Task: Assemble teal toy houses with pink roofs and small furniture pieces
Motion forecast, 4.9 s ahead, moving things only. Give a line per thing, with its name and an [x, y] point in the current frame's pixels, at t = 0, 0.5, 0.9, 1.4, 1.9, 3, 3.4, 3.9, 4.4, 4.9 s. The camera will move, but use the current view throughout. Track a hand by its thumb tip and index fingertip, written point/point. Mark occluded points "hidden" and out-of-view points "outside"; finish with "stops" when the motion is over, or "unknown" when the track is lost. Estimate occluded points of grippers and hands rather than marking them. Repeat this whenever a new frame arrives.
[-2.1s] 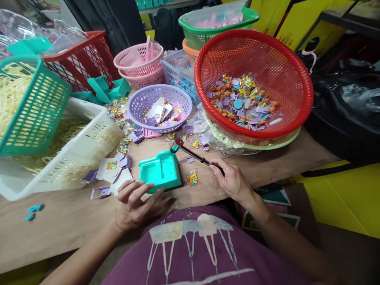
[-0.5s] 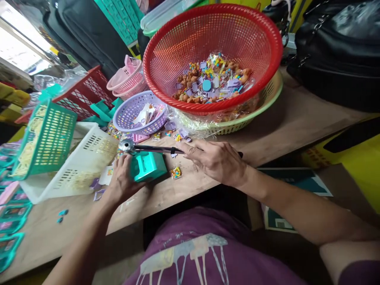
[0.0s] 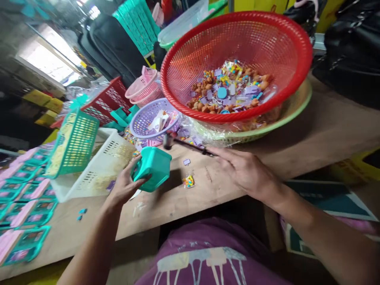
teal toy house body: [153, 168] [144, 169] [148, 175] [155, 167] [154, 168] [156, 166] [158, 165] [155, 166] [152, 165] [149, 163]
small black-handled hammer: [199, 149] [197, 158] [188, 171] [175, 168] [162, 180] [173, 175] [180, 175] [163, 182] [147, 172] [201, 165]
left hand: [151, 175]/[145, 156] [143, 178]/[133, 156] [147, 195]/[142, 153] [158, 187]/[146, 150] [159, 185]/[143, 149] [160, 184]/[147, 149] [161, 184]/[147, 149] [163, 182]/[132, 149] unknown
right hand: [217, 161]/[206, 150] [217, 169]/[208, 157] [206, 178]/[199, 167] [203, 181]/[187, 167] [190, 187]/[176, 172] [195, 186]/[187, 170] [201, 186]/[188, 171] [190, 190]/[172, 177] [174, 179]/[160, 167] [217, 172]/[209, 158]

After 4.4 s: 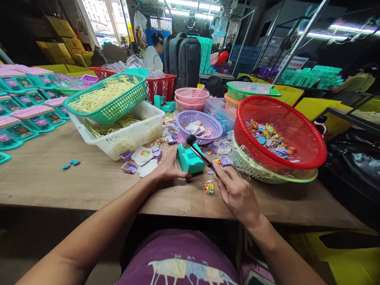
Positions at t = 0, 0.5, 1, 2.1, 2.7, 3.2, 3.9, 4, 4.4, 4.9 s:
teal toy house body: [189, 157] [186, 155] [190, 149] [195, 166] [195, 168] [191, 162] [191, 155] stops
small black-handled hammer: [207, 162] [235, 179] [246, 191] stops
small purple window piece: [210, 172] [210, 172] [210, 172] [210, 172] [210, 172] [210, 172] [208, 159] [205, 155] [190, 157] [192, 161]
right hand: [216, 179]/[210, 163] [242, 191]/[239, 178] [208, 159]/[204, 154] [212, 160]/[206, 157] [218, 165]/[213, 167] [210, 160]/[204, 159] [209, 160]/[209, 161] [207, 154]/[206, 154] [191, 158]/[186, 156] [193, 161]/[192, 165]

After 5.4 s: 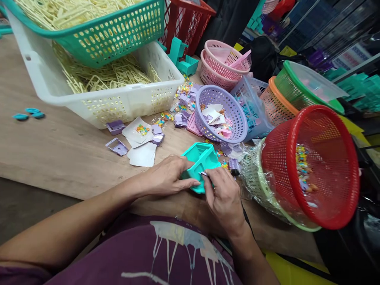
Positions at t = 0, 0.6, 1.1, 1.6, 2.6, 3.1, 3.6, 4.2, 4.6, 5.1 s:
teal toy house body: [201, 165] [200, 165] [199, 161] [199, 162] [190, 161] [191, 159] [203, 144] [191, 136] hidden hidden
purple door panel: [157, 135] [157, 135] [157, 135] [157, 135] [168, 138] [213, 173] [218, 176] [223, 178] [223, 179] [212, 176]
left hand: [200, 183]/[191, 181] [201, 187]/[191, 183] [199, 184]/[188, 181] [198, 184]/[188, 181] [167, 146]/[171, 143] [191, 186]/[194, 169] [195, 133]/[203, 138] [186, 131]/[196, 134] unknown
right hand: [206, 178]/[201, 177] [207, 181]/[201, 181] [203, 177]/[200, 180] [200, 178]/[200, 180] [195, 179]/[194, 172] [215, 180]/[217, 168] [222, 184]/[231, 170] [228, 187]/[234, 172] [226, 188]/[233, 174] [216, 183]/[221, 171]

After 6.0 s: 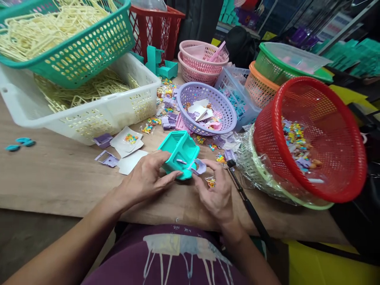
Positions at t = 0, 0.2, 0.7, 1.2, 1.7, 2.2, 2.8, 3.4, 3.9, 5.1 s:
teal toy house body: [179, 154] [179, 154] [176, 157] [178, 157] [180, 157] [184, 159] [188, 163] [192, 169] [185, 163] hidden
purple door panel: [198, 167] [189, 169] [185, 177] [187, 172] [192, 175] [194, 178] [193, 185] [189, 191] [186, 184] hidden
left hand: [182, 173]/[176, 172] [181, 175]/[179, 172] [178, 179]/[175, 181] [177, 177]/[178, 180] [176, 184]/[189, 173] [190, 180]/[187, 183] [187, 180]/[183, 183] [189, 200]/[184, 188] [187, 183]/[176, 186] unknown
right hand: [199, 176]/[204, 164] [189, 176]/[191, 163] [187, 182]/[185, 172] [189, 179]/[186, 165] [192, 181]/[192, 169] [191, 183]/[193, 172] [191, 189]/[192, 182] [190, 191]/[201, 177] [188, 182]/[188, 176] [313, 168]/[296, 161]

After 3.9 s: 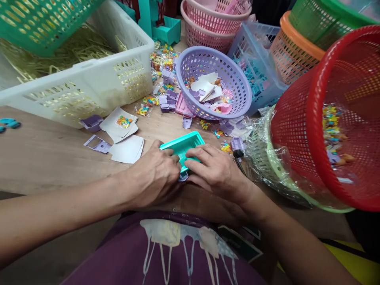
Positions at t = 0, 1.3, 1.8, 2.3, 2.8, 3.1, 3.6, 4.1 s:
teal toy house body: [183, 150] hidden hidden [217, 163] [220, 169] [218, 171] [220, 166] [211, 160]
purple door panel: [183, 176] hidden hidden hidden [217, 178] [219, 184] [220, 176] [205, 163]
tiny pale pink knob: hidden hidden hidden hidden [227, 181] [224, 175] [228, 171] [233, 162]
right hand: [185, 174]/[186, 166] [362, 172]/[334, 160] [313, 143]/[314, 142] [309, 153]/[309, 153] [230, 185]/[221, 181] [228, 180]/[220, 169] [229, 176]/[227, 163] [233, 166]/[231, 159]

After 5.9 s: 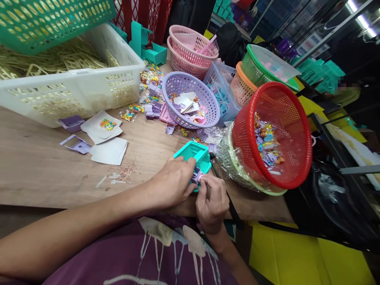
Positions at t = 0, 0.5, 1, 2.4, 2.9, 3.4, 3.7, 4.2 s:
teal toy house body: [194, 161] [166, 156] [170, 155] [160, 156] stops
purple door panel: [197, 177] [167, 178] [163, 177] [159, 174] stops
left hand: [193, 183]/[193, 173] [165, 179]/[163, 178] [165, 179]/[166, 169] [183, 95]/[186, 93] [189, 101]/[194, 94] [192, 102]/[195, 100] [191, 106]/[189, 109] [200, 117]/[202, 115]
right hand: [203, 182]/[199, 178] [171, 186]/[167, 185] [185, 171]/[179, 170] [202, 113]/[200, 109] [188, 116]/[191, 113] [191, 117]/[190, 111] [215, 100]/[217, 99] [223, 97]/[222, 100]

